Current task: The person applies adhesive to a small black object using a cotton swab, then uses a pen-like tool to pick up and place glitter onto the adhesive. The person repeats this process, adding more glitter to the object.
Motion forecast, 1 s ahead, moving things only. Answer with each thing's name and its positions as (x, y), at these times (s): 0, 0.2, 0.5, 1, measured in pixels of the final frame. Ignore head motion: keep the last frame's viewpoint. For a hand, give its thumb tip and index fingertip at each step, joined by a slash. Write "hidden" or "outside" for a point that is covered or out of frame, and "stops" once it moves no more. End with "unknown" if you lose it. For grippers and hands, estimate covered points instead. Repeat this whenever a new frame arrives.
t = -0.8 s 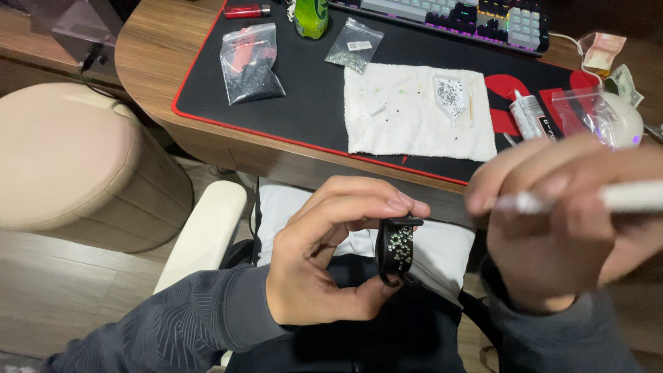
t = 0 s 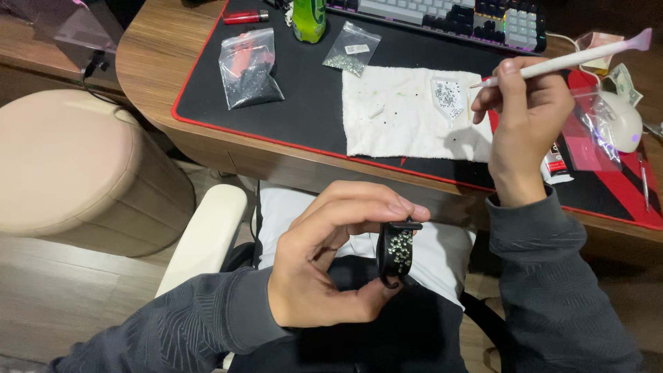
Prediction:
white pen-like picker tool: (559, 63) (542, 67) (532, 72) (579, 76)
left hand: (400, 271)/(399, 215) (403, 270)/(397, 215) (400, 271)/(399, 217) (387, 259)/(396, 210)
right hand: (504, 62)/(501, 78) (490, 67)/(488, 77) (484, 72)/(482, 82) (507, 78)/(501, 93)

